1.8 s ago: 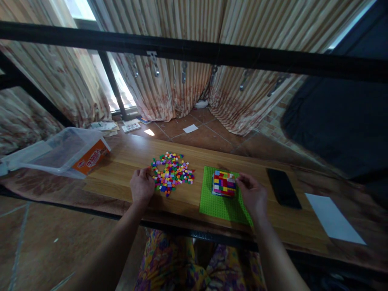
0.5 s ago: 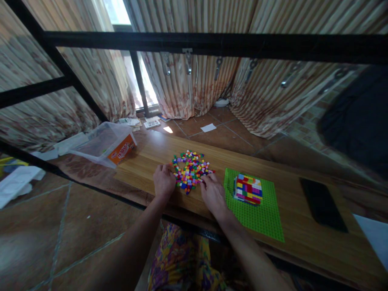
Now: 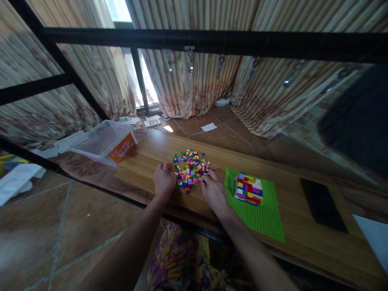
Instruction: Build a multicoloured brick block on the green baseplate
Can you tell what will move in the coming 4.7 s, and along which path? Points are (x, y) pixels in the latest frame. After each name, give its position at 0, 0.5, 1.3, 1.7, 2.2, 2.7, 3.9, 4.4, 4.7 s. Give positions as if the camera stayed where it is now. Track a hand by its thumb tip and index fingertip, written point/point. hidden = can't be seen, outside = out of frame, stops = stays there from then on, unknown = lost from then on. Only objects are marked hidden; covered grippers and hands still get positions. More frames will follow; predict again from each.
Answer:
small white brick: hidden (205, 183) (260, 194) (261, 182) (259, 180) (258, 180) (256, 179) (259, 182) (259, 182)
small yellow brick: hidden hidden hidden hidden hidden hidden hidden (228, 204) (241, 212)
left hand: (169, 170)/(172, 165) (171, 170)/(171, 164) (205, 197)/(204, 202) (203, 195)/(203, 196) (203, 195)/(202, 195) (203, 195)/(203, 196) (203, 194)/(202, 196) (228, 201)/(228, 212) (241, 210)/(237, 220)
right hand: (203, 181)/(200, 182) (207, 183)/(204, 185) (260, 196)/(256, 192) (265, 184)/(261, 183) (262, 183)/(260, 181) (263, 181)/(261, 179) (259, 180)/(258, 177) (247, 209)/(244, 201) (240, 216)/(237, 211)

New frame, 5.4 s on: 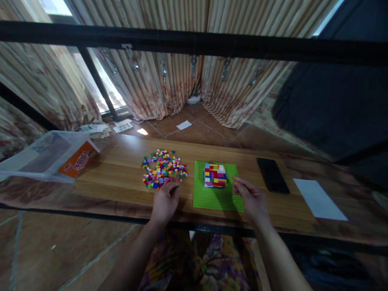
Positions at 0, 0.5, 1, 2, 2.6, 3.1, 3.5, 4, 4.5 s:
small yellow brick: (234, 179) (227, 170) (223, 165) hidden hidden hidden hidden hidden hidden
left hand: (179, 188)/(181, 187) (176, 181)/(177, 176) (177, 182)/(178, 179) (176, 183)/(179, 180) (177, 187)/(181, 180) (184, 188)/(186, 179) (181, 187)/(182, 181) stops
right hand: (236, 182)/(233, 178) (227, 165)/(227, 167) (224, 164)/(222, 166) (223, 169)/(224, 164) (213, 183)/(215, 172) (187, 174)/(183, 174) (188, 173)/(183, 173) (185, 175)/(180, 175) (231, 171)/(229, 169)

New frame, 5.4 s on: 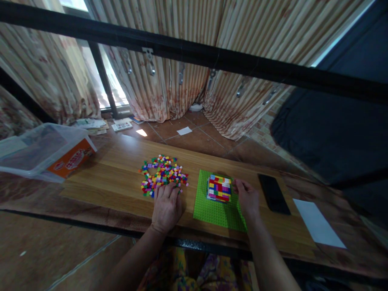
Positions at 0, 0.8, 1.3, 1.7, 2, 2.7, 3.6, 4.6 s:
left hand: (179, 196)/(182, 191) (179, 196)/(182, 192) (179, 196)/(183, 193) (156, 208)/(156, 195) (153, 208)/(150, 195) (148, 209)/(152, 197) (146, 206)/(150, 197) (213, 203)/(211, 171)
right hand: (236, 179)/(233, 181) (227, 178)/(224, 181) (225, 199)/(222, 192) (212, 209)/(209, 200) (193, 209)/(189, 204) (167, 197)/(162, 195) (158, 199)/(155, 201) (250, 201)/(243, 198)

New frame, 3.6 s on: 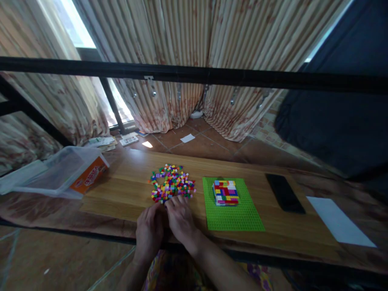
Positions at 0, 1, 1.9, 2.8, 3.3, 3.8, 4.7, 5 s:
small blue-violet brick: hidden (256, 204) (216, 186) (216, 185) hidden hidden hidden hidden
left hand: (158, 215)/(161, 206) (223, 207)/(217, 175) (219, 207)/(216, 188) (221, 208)/(217, 187) (186, 201)/(185, 189) (156, 179)/(153, 179) (215, 194)/(217, 191) (217, 191)/(218, 189)
right hand: (168, 207)/(166, 209) (259, 202)/(252, 200) (217, 188)/(214, 191) (216, 185)/(215, 184) (224, 183)/(223, 182) (245, 190)/(243, 191) (244, 189)/(240, 191) (245, 189)/(240, 190)

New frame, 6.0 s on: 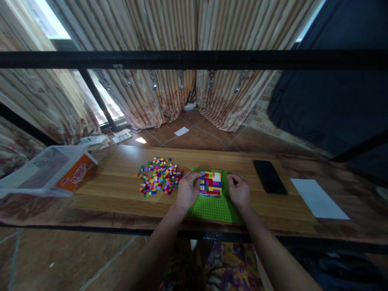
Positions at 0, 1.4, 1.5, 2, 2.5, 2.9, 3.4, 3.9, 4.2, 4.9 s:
small purple brick: hidden hidden hidden hidden hidden (195, 180) (209, 179) (203, 176) stops
left hand: (199, 180)/(204, 177) (194, 189)/(203, 176) (187, 189)/(194, 175) (137, 179)/(139, 173) (146, 172)/(149, 170) (192, 181)/(196, 179) (209, 179)/(211, 178) (202, 180)/(205, 168) (206, 174)/(204, 167) (206, 175)/(208, 171)

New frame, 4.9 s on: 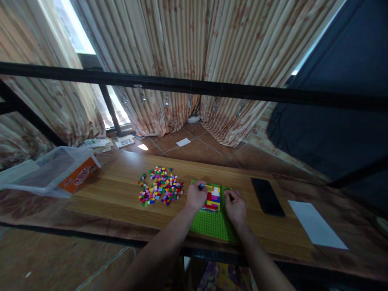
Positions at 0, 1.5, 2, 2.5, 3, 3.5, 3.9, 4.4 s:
small pale brick: hidden hidden (146, 180) (164, 203) (169, 211) (170, 210) (165, 211) (166, 211)
left hand: (206, 189)/(207, 185) (128, 192)/(130, 186) stops
right hand: (226, 192)/(223, 194) (142, 187)/(141, 186) (147, 181)/(146, 178) (165, 203)/(167, 197) (167, 211)/(170, 205) (170, 206)/(172, 202) (166, 209)/(169, 206) (167, 208)/(168, 204)

